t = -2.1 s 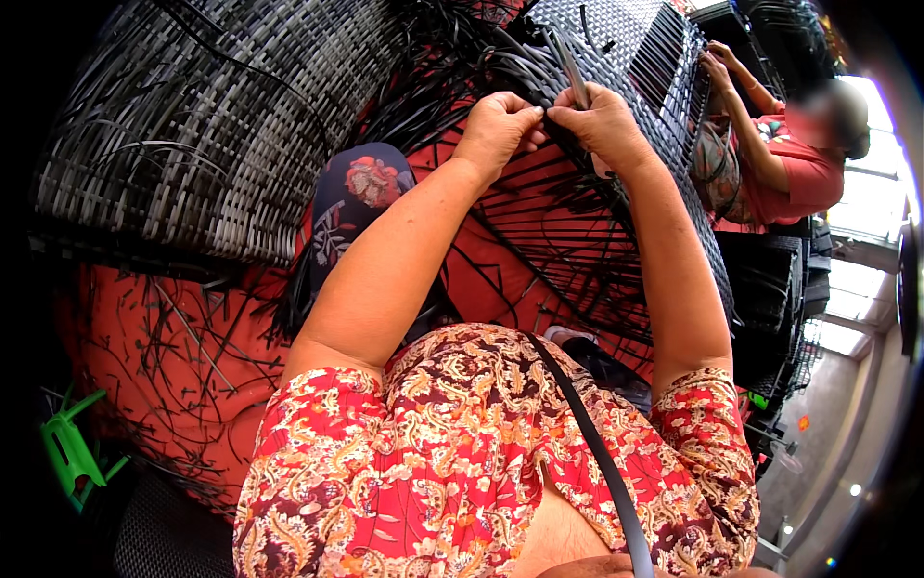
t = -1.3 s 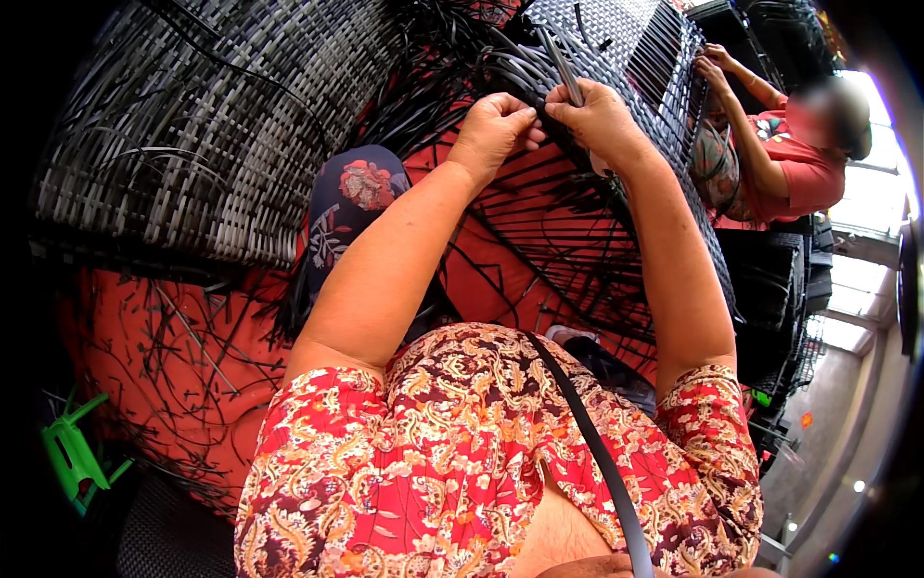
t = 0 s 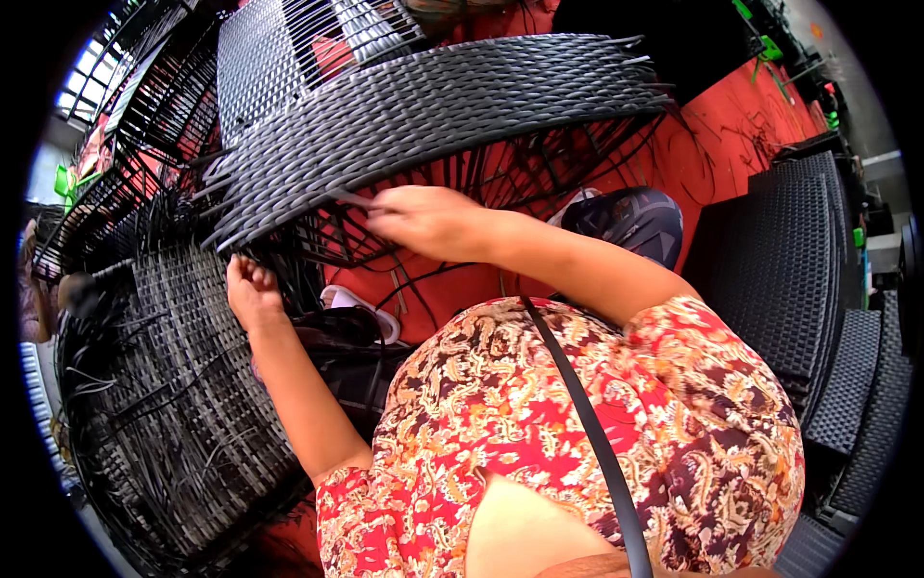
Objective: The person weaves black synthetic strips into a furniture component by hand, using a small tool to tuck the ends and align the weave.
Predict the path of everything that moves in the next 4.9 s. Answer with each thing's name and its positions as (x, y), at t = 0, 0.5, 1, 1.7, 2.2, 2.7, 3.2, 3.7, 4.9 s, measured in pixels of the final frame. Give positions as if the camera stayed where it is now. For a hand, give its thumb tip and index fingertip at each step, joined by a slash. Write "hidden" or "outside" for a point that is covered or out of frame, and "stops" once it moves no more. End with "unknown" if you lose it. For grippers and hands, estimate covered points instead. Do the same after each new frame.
black woven rattan furniture frame: (426, 116) (444, 87) (426, 82) (430, 102) (425, 103) (436, 103) (421, 100) (399, 142) (419, 137)
small metal tucking tool: (361, 202) (554, 97) (486, 102) (468, 140) (516, 125) (551, 122) (596, 115) (545, 169) (585, 153)
left hand: (233, 253)/(241, 265) (420, 136)/(407, 95) (434, 141)/(439, 111) (412, 172)/(417, 155) (466, 149)/(470, 137) (435, 168)/(447, 125) (399, 148)/(430, 112) (330, 200)/(364, 164) (524, 175)/(540, 156)
right hand: (378, 227)/(381, 221) (542, 111)/(540, 90) (495, 113)/(489, 100) (474, 148)/(474, 132) (522, 135)/(522, 121) (555, 134)/(557, 108) (592, 121)/(590, 101) (549, 178)/(551, 164) (561, 170)/(567, 154)

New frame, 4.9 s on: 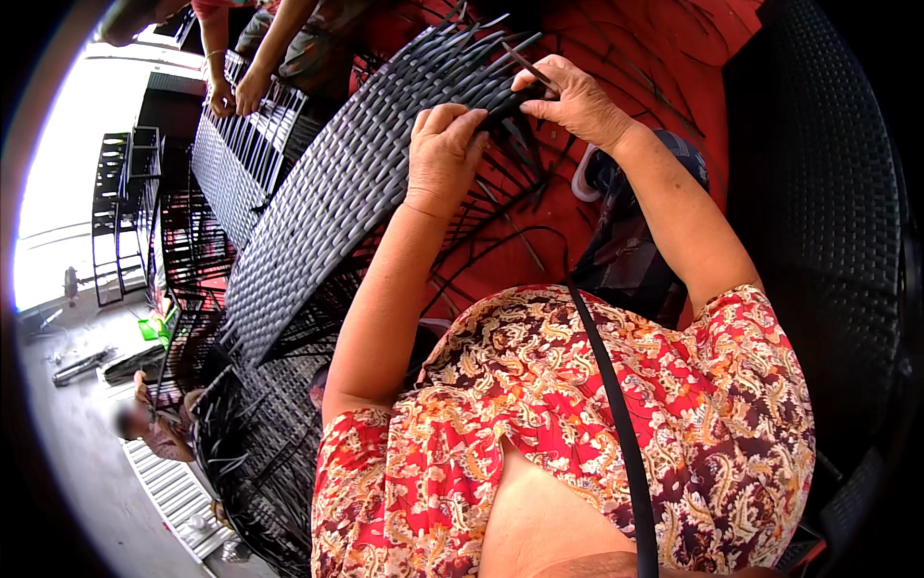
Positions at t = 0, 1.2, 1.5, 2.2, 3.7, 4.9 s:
black woven rattan furniture frame: (361, 166) (343, 181) (332, 194) (336, 204) (346, 271) (338, 282)
small metal tucking tool: (539, 75) (506, 95) (483, 88) (429, 131) (303, 216) (350, 260)
left hand: (482, 137)/(483, 111) (480, 146)/(477, 121) (457, 151)/(450, 122) (398, 172)/(369, 150) (409, 266)/(378, 245) (315, 297)/(292, 288)
right hand: (525, 107)/(519, 88) (518, 121)/(509, 98) (496, 118)/(475, 86) (454, 157)/(423, 111) (312, 230)/(333, 208) (357, 249)/(327, 248)

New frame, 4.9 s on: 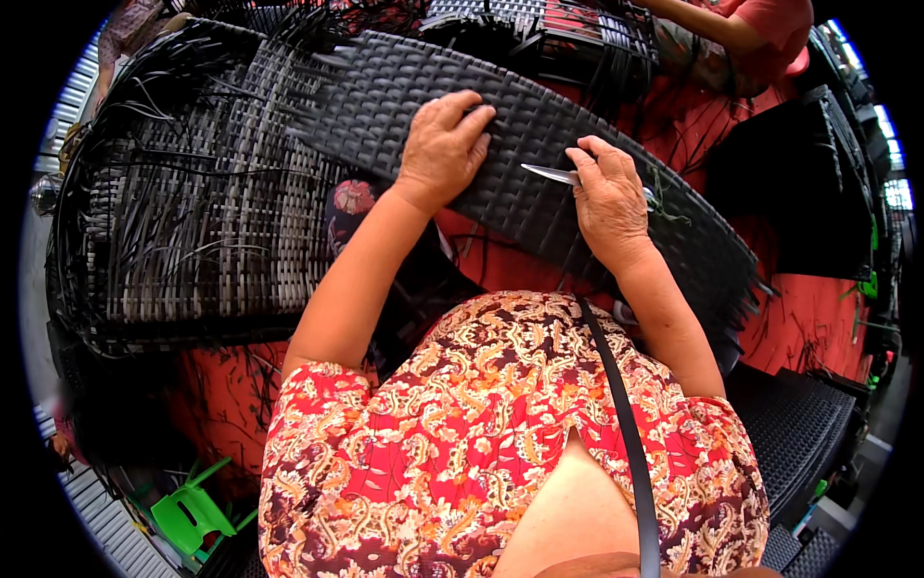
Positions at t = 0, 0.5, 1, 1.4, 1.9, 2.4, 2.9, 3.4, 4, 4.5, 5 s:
black woven rattan furniture frame: (531, 166) (571, 126) (576, 122) (593, 123) (598, 126) (603, 136) (606, 136) (600, 133) (591, 135) (583, 138) (598, 152)
small metal tucking tool: (566, 176) (592, 169) (588, 173) (634, 188) (641, 205) (681, 221) (678, 223) (686, 177) (679, 183) (654, 138) (650, 158)
left hand: (487, 137)/(491, 108) (538, 149)/(549, 97) (522, 155)/(549, 107) (574, 186)/(614, 132) (601, 190)/(632, 157) (625, 217)/(667, 166) (638, 216)/(676, 183) (642, 155)/(647, 122) (644, 161)/(652, 147) (624, 134)/(632, 116) (626, 143)/(635, 125)
right hand: (579, 181)/(575, 151) (578, 183)/(606, 129) (585, 183)/(606, 136) (617, 204)/(651, 146) (637, 213)/(663, 172) (666, 237)/(703, 187) (674, 237)/(699, 195) (693, 183)/(704, 161) (687, 184)/(692, 168) (662, 143)/(665, 127) (664, 158)/(664, 145)

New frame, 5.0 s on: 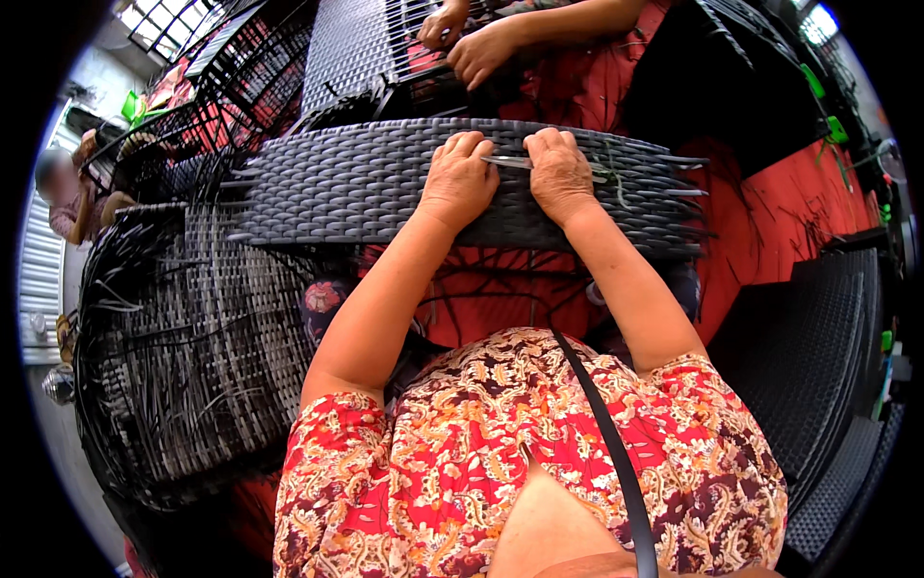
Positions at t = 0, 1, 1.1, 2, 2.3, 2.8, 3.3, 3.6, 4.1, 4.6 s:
black woven rattan furniture frame: (469, 188) (486, 188) (486, 190) (464, 187) (453, 185) (464, 183) (447, 190) (448, 192) (453, 197) (433, 199)
small metal tucking tool: (521, 163) (566, 148) (579, 145) (623, 163) (525, 125) (482, 140) (483, 154) (427, 126) (444, 127) (443, 137)
left hand: (489, 166)/(489, 144) (521, 149)/(524, 129) (521, 150)/(524, 129) (435, 142)/(435, 121) (447, 141)/(447, 121) (465, 140)/(465, 117) (402, 142)/(399, 124) (407, 138)/(407, 122) (406, 129)/(417, 116) (358, 145)/(369, 125)
right hand: (533, 156)/(527, 143) (585, 143)/(578, 128) (596, 143)/(589, 129) (631, 159)/(622, 144) (550, 120)/(533, 106) (496, 134)/(488, 117) (502, 144)/(485, 125) (452, 126)/(436, 115) (462, 124)/(452, 115) (460, 129)/(446, 123)

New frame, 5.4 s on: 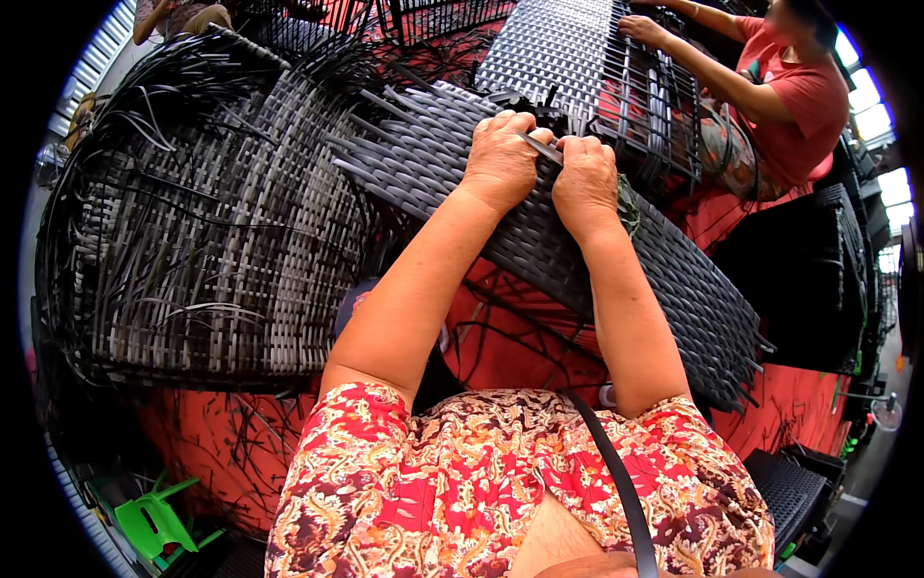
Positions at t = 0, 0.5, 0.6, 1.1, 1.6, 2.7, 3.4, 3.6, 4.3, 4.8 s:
black woven rattan furniture frame: (549, 231) (544, 235) (543, 236) (553, 227) (541, 217) (568, 222) (605, 249) (597, 247) (627, 231) (657, 287)
small metal tucking tool: (550, 152) (538, 168) (543, 168) (496, 113) (481, 116) (469, 137) (664, 367) (635, 350) (685, 310) (738, 334)
left hand: (534, 147)/(549, 139) (514, 152)/(533, 141) (490, 133)/(507, 116) (455, 112)/(473, 99) (452, 115)/(471, 107) (425, 114)/(442, 93) (389, 126)/(371, 90) (378, 118)/(341, 101) (465, 137)/(455, 147) (456, 317)/(450, 308)
right hand: (566, 159)/(562, 147) (562, 172)/(558, 159) (563, 170)/(559, 157) (520, 129)/(517, 119) (500, 129)/(498, 116) (490, 133)/(484, 120) (650, 351)/(646, 345) (647, 324)/(639, 324) (709, 289)/(702, 292) (751, 312)/(746, 313)

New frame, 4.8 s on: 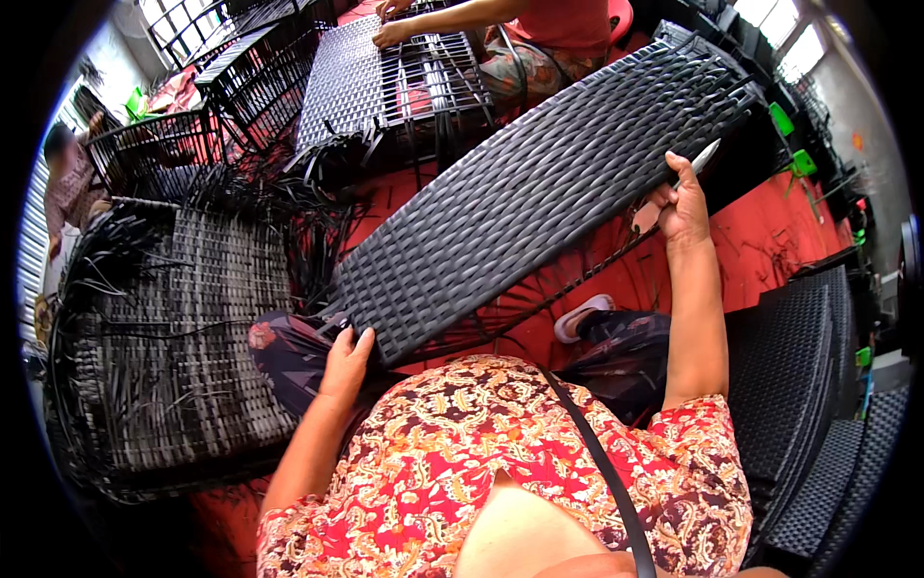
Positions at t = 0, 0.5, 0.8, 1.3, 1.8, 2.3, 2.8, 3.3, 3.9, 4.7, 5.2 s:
black woven rattan furniture frame: (534, 195) (512, 234) (546, 215) (550, 198) (476, 233) (495, 237) (486, 229) (461, 271) (508, 252) (479, 237) (480, 236)
small metal tucking tool: (676, 188) (660, 243) (682, 219) (655, 236) (566, 295) (547, 316) (538, 305) (745, 240) (662, 214) (586, 233) (583, 238)
left hand: (369, 334)/(369, 329) (417, 242)/(419, 232) (444, 222)/(438, 212) (444, 182)/(429, 166) (404, 193)/(388, 186) (380, 185)/(370, 185) (360, 176)/(351, 179) (331, 193)/(329, 197) (343, 192)/(339, 190) (378, 184)/(369, 167) unknown
right hand: (671, 154)/(668, 161) (649, 215)/(642, 216) (668, 190)/(669, 215) (653, 203)/(648, 208) (568, 258)/(565, 262) (543, 287)/(535, 290) (525, 283)/(516, 288) (735, 226)/(718, 220) (641, 224)/(642, 228) (606, 221)/(602, 212) (598, 225)/(600, 210)

